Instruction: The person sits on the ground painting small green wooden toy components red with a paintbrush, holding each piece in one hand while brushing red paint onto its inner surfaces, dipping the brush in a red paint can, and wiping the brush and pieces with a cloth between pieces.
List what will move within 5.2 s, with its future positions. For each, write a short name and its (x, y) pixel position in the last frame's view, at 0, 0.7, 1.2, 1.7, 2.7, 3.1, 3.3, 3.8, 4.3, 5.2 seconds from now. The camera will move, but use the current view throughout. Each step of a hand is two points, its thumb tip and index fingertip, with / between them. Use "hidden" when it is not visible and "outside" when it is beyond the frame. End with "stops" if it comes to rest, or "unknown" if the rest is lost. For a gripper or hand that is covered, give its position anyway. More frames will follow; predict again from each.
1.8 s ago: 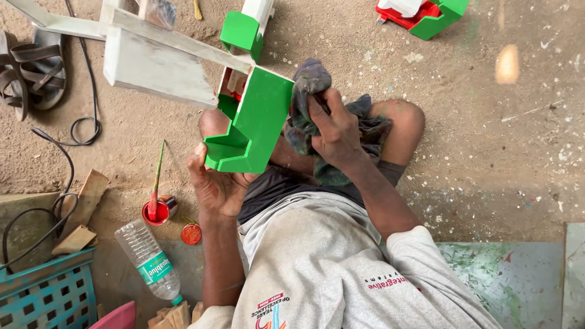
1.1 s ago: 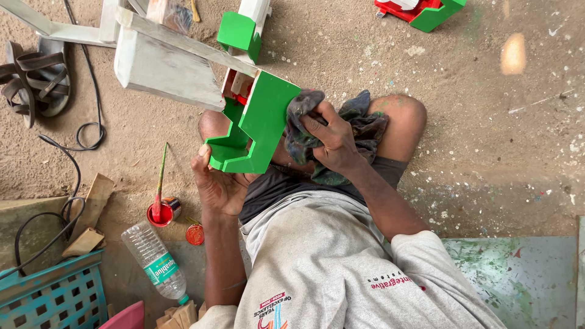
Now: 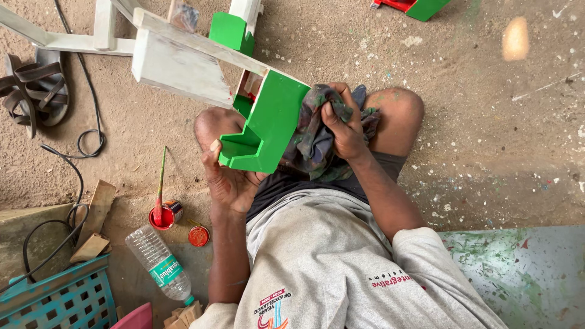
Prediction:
green and white wooden toy with red interior: (260, 99) (261, 99) (267, 91) (264, 86) (273, 82) (276, 82) (272, 77) (272, 79) (236, 79) (241, 90)
dark paint-stained cloth: (324, 133) (327, 144) (331, 136) (328, 129) (320, 131) (319, 126) (315, 125) (318, 122) (309, 139) (328, 125)
left hand: (213, 146)/(240, 136) (214, 142)/(247, 130) (226, 143)/(255, 132) (261, 143)/(274, 140) (240, 131)/(292, 128) (293, 136)/(281, 124) (296, 135)/(248, 117) (293, 130)/(258, 108) (252, 137)/(209, 111) (260, 158)/(209, 125)
right hand: (324, 107)/(322, 98) (327, 133)/(323, 123) (306, 165)/(318, 139) (293, 155)/(318, 124) (295, 136)/(299, 131) (292, 125)/(297, 119) (291, 122)/(297, 118) (289, 116)/(292, 117) (317, 127)/(317, 120) (267, 149)/(265, 135)

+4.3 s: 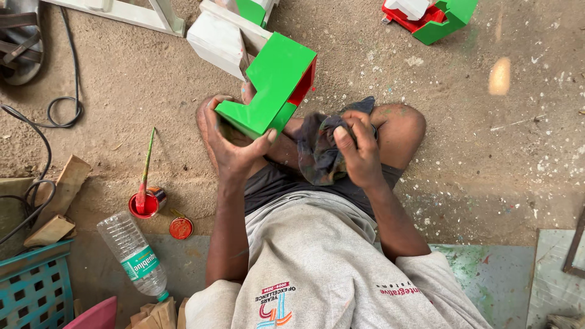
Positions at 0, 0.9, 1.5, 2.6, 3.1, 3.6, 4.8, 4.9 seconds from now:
green and white wooden toy with red interior: (267, 69) (274, 83) (272, 84) (264, 88) (274, 96) (261, 89) (271, 96) (269, 96)
dark paint-stained cloth: (327, 142) (350, 130) (353, 130) (351, 132) (351, 130) (358, 126) stops
left hand: (274, 132)/(230, 98) (281, 155)/(234, 114) (279, 156)/(225, 116) (271, 163)/(216, 119) (275, 165)/(225, 121) (258, 161)/(214, 117) (267, 164)/(225, 120) (265, 164)/(223, 120)
right hand: (338, 131)/(336, 124) (283, 146)/(283, 132) (275, 143)/(285, 122) (269, 146)/(276, 126) (277, 155)/(285, 139) (288, 159)/(288, 137) (288, 156)/(282, 144) (290, 164)/(281, 154)

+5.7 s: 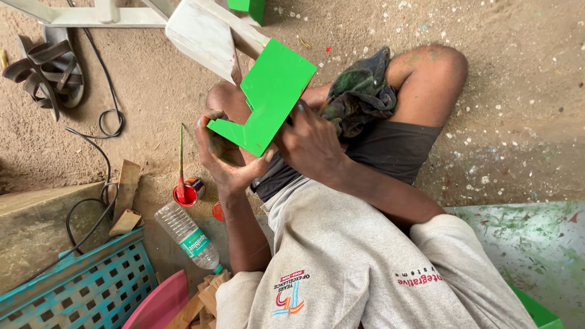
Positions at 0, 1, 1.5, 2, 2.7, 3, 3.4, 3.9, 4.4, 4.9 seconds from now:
green and white wooden toy with red interior: (261, 77) (237, 76) (229, 77) (176, 104) (44, 238) (34, 262) (37, 257) (41, 256) (45, 261) (53, 261)
dark paint-stained cloth: (356, 97) (346, 111) (469, 69) (424, 45) (377, 20) stops
green-handled paintbrush: (181, 163) (181, 163) (181, 163) hidden hidden hidden (144, 148) (157, 132) (188, 183) (204, 179)
left hand: (269, 153)/(215, 110) (219, 137)/(195, 100) (224, 144)/(186, 99) (164, 183)/(137, 138) (69, 316)/(41, 285) outside/(49, 306) (66, 322)/(50, 299) (74, 313)/(48, 296) (87, 308)/(50, 295) (97, 307)/(55, 295)
right hand: (271, 138)/(282, 120) (357, 108)/(354, 93) outside unknown

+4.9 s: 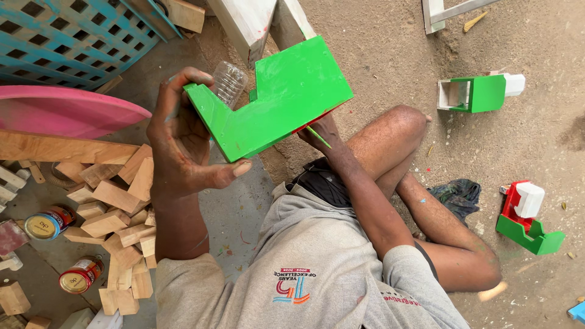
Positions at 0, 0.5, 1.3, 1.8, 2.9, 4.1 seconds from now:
green and white wooden toy with red interior: (276, 78) (280, 83) (301, 141) (370, 194) (395, 239) (372, 243)
green-handled paintbrush: (311, 131) (318, 129) (446, 152) (485, 263) (506, 298) (514, 290)
left hand: (244, 163)/(207, 81) (249, 173)/(210, 84) (259, 229)/(290, 169) (313, 280)/(367, 253) (342, 327)/(389, 304) outside/(364, 309)
right hand: (292, 118)/(291, 103) (299, 122)/(300, 114) (431, 156)/(438, 142) (423, 256)/(434, 246) (422, 267)/(418, 253) (412, 274)/(412, 260)

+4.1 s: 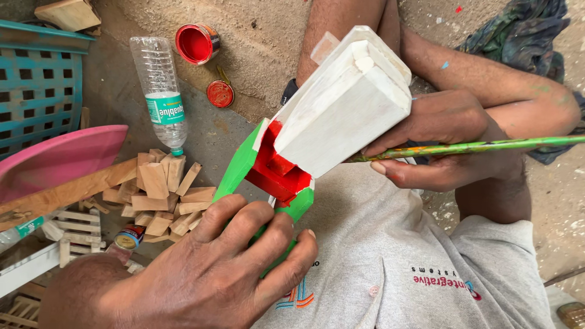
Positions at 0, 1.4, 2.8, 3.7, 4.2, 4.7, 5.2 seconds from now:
green and white wooden toy with red interior: (302, 155) (296, 148) (287, 147) (293, 150) (297, 151) (293, 150) (289, 148)
green-handled paintbrush: (448, 149) (429, 176) (424, 139) (414, 137) (410, 128) (414, 147) (417, 165)
left hand: (274, 288)/(305, 238) (269, 275)/(299, 228) (250, 273)/(289, 223) (257, 281)/(298, 225) (255, 280)/(298, 226) (252, 273)/(297, 225) (248, 270)/(293, 223)
right hand: (387, 168)/(375, 151) (361, 172)/(367, 155) (380, 158)/(381, 145) (376, 158)/(375, 147) (374, 158)/(375, 143) (361, 165)/(364, 152) (357, 170)/(368, 156)

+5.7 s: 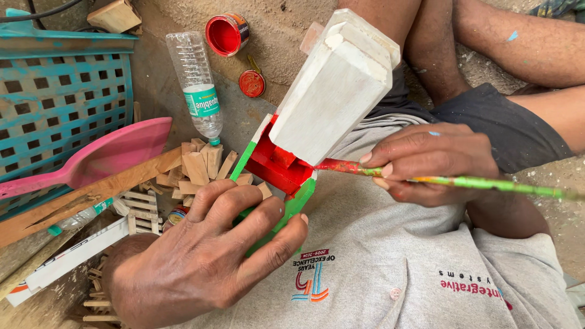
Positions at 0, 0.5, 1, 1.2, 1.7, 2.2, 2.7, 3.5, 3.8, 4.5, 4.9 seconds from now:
green-handled paintbrush: (443, 181) (448, 161) (442, 152) (439, 129) (444, 130) (444, 129) (444, 117) (447, 123) (450, 122) (452, 118) (452, 110)
right hand: (381, 185)/(389, 168) (402, 176)/(411, 158) (403, 169)/(407, 152) (397, 154)/(401, 136) (393, 145)/(407, 128) (395, 149)/(404, 135) (390, 148)/(395, 128) (394, 145)/(402, 129) (399, 142)/(410, 126) (401, 137)/(412, 121) (406, 133)/(416, 117)

